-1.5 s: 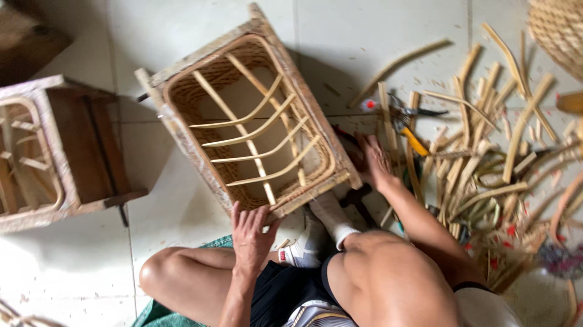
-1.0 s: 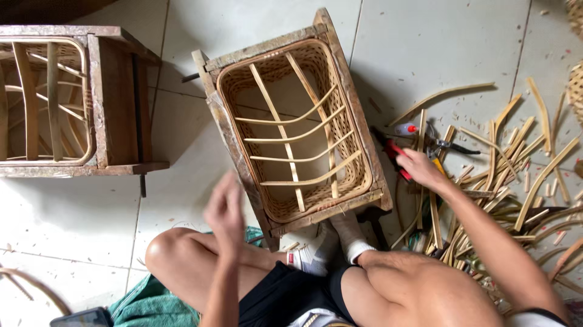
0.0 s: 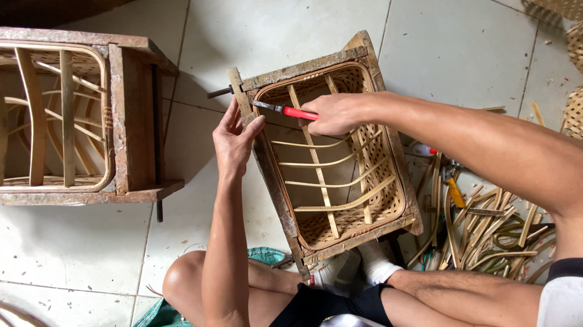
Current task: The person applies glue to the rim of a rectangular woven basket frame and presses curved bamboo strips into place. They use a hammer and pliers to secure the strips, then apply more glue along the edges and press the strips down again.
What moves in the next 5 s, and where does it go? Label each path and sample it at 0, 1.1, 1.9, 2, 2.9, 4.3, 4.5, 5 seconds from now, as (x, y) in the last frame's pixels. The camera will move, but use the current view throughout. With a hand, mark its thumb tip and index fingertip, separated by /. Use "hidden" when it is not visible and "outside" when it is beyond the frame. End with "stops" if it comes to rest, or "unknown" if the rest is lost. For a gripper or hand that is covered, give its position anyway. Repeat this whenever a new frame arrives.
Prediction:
woven basket in wooden frame: (326, 156) (329, 159) (341, 162) (341, 162) (328, 166) (321, 165) (317, 164) (307, 163)
red-handled pliers: (290, 111) (304, 115) (326, 114) (326, 113) (360, 103) (394, 83) (384, 92) (387, 102)
left hand: (261, 119)/(237, 95) (264, 106)/(235, 81) (279, 89)/(274, 67) (279, 88)/(273, 66) (261, 93)/(265, 70) (297, 90)/(308, 72) (299, 87)/(323, 69) (294, 95)/(326, 67)
right hand: (315, 130)/(316, 127) (309, 133)/(305, 136) (328, 130)/(322, 133) (327, 129)/(328, 138) (361, 122)/(361, 129) (389, 89)/(389, 105) (392, 77)/(390, 94) (316, 104)/(310, 105)

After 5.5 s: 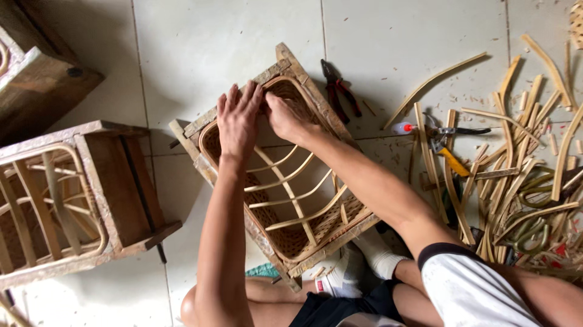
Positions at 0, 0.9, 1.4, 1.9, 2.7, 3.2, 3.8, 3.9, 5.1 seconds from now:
woven basket in wooden frame: (282, 171) (288, 166) (291, 164) (284, 155) (273, 162) (285, 148) (286, 140) (287, 138) (287, 162)
dark hammer: (396, 228) (396, 228) (396, 228) (396, 228) (396, 228) (385, 269) (341, 180) (314, 197) (351, 193)
left hand: (247, 103)/(261, 80) (213, 137)/(229, 108) (223, 197)/(214, 182) (256, 221)/(244, 204) (266, 254)/(262, 248) (280, 236)/(270, 222) (283, 236)/(267, 221) (291, 238)/(269, 224) (317, 255)/(259, 245)
right hand: (269, 102)/(260, 92) (243, 114)/(243, 127) (318, 91)/(322, 79) (401, 198)/(400, 182) (416, 202)/(413, 194) outside (373, 204)/(356, 187) (346, 211)/(329, 196) (374, 210)/(365, 191)

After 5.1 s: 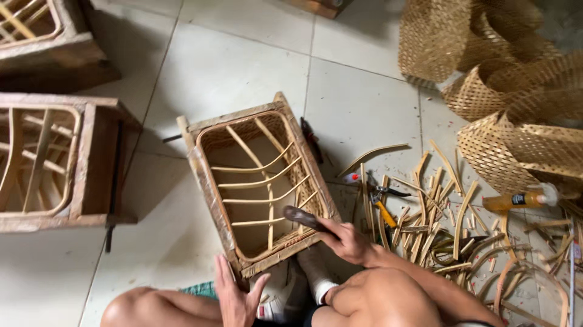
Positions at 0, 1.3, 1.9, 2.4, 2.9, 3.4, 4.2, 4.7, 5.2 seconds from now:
woven basket in wooden frame: (260, 186) (257, 183) (263, 193) (245, 199) (243, 203) (245, 194) (250, 179) (257, 177) (255, 177)
red-handled pliers: (311, 140) (311, 140) (311, 140) (311, 140) (311, 140) (304, 145) (244, 192) stops
dark hammer: (306, 219) (335, 211) (353, 274) (340, 263) stops
left hand: (267, 274)/(218, 252) (208, 247)/(210, 230) (222, 141)/(202, 131) (178, 158)/(179, 159) (162, 176)/(160, 166) (198, 236)/(187, 224) (224, 216)/(203, 202) (226, 213)/(206, 200) (231, 215)/(206, 201)
right hand: (322, 235)/(317, 217) (346, 230)/(341, 223) (378, 294)/(382, 286) (348, 304)/(355, 288) (344, 243)/(338, 230) (303, 169)/(314, 147) (280, 203)/(274, 198) (280, 197)/(267, 192) (277, 200)/(276, 191)

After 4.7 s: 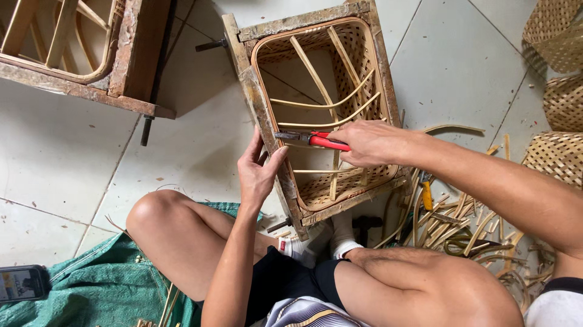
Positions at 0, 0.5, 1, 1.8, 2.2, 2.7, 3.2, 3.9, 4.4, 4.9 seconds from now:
woven basket in wooden frame: (323, 116) (322, 115) (324, 112) (319, 117) (314, 122) (306, 127) (301, 126) (328, 140) (327, 147) (327, 146)
red-handled pliers: (314, 139) (319, 140) (328, 161) (328, 166) (423, 200) (411, 167) (396, 60) (341, 130) stops
left hand: (283, 149)/(260, 123) (287, 153)/(261, 124) (298, 175)/(273, 153) (292, 178)/(269, 153) (255, 69)/(252, 35) (238, 68)/(228, 50) (222, 172)/(204, 165) (280, 86)/(275, 72) (279, 107)/(278, 87) (281, 107)/(278, 88)
right hand: (350, 153)/(333, 139) (349, 157)/(347, 143) (362, 177)/(372, 173) (353, 184)/(351, 179) (389, 215)/(404, 197) (393, 187)/(402, 174) (398, 90)/(402, 74) (336, 152)/(323, 147) (343, 153)/(328, 151) (337, 156)/(335, 165)

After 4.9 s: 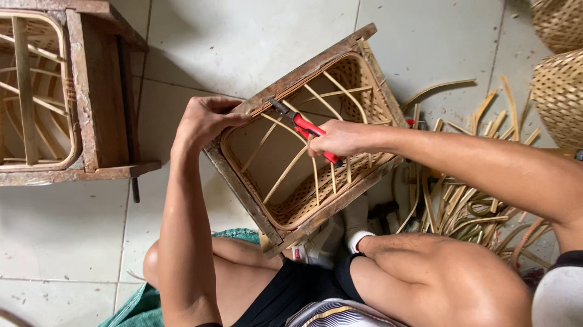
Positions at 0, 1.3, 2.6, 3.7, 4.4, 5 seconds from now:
woven basket in wooden frame: (307, 142) (304, 153) (307, 135) (284, 118) (298, 126) (292, 136)
red-handled pliers: (307, 129) (340, 109) (399, 169) (347, 43) (303, 72) (285, 88)
left hand: (247, 120)/(240, 103) (296, 91)/(284, 77) (304, 226)/(291, 213) (255, 199)/(240, 214) (237, 42)/(226, 41) (226, 68)/(213, 67)
right hand: (316, 150)/(318, 159) (345, 129)/(344, 132) (369, 180)/(379, 163) (332, 72)/(341, 73) (313, 90)/(298, 91) (295, 108)/(281, 107)

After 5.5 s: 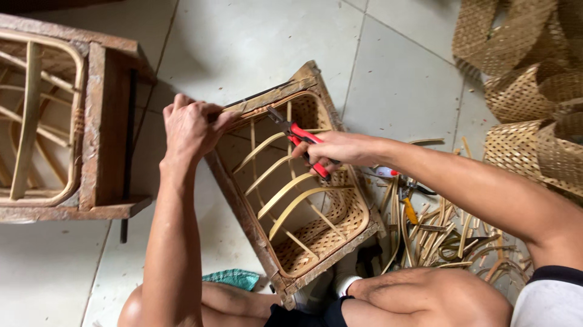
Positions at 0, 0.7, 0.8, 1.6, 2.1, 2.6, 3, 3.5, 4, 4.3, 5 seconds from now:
woven basket in wooden frame: (291, 183) (291, 186) (290, 185) (290, 178) (291, 177) (285, 171) (271, 173) (265, 169) (278, 177) (273, 179) (282, 178)
red-handled pliers: (301, 139) (336, 123) (336, 126) (260, 158) (256, 161) (432, 269) (436, 271) (369, 216) (373, 222) stops
small glue bottle with red cap: (386, 172) (386, 172) (386, 172) (386, 172) (386, 172) (386, 172) (386, 172) (386, 172) (384, 178) (392, 172) (440, 138)
left hand: (239, 113)/(222, 108) (226, 90)/(209, 121) (224, 95)/(206, 119) (224, 160)/(191, 128) (223, 154)/(194, 122) (256, 239)/(238, 218) (242, 240)/(228, 223) (238, 253)/(229, 241) (292, 287)/(274, 275) (302, 278)/(297, 264) (302, 281)/(311, 260)
right hand: (315, 158)/(298, 158) (337, 145)/(320, 146) (335, 144)/(319, 145) (268, 171)/(268, 173) (263, 168)/(269, 168) outside/(386, 311) outside/(380, 323) (356, 231)/(363, 215) (367, 181)/(390, 166) (376, 171)/(378, 163) (420, 139)/(381, 118)

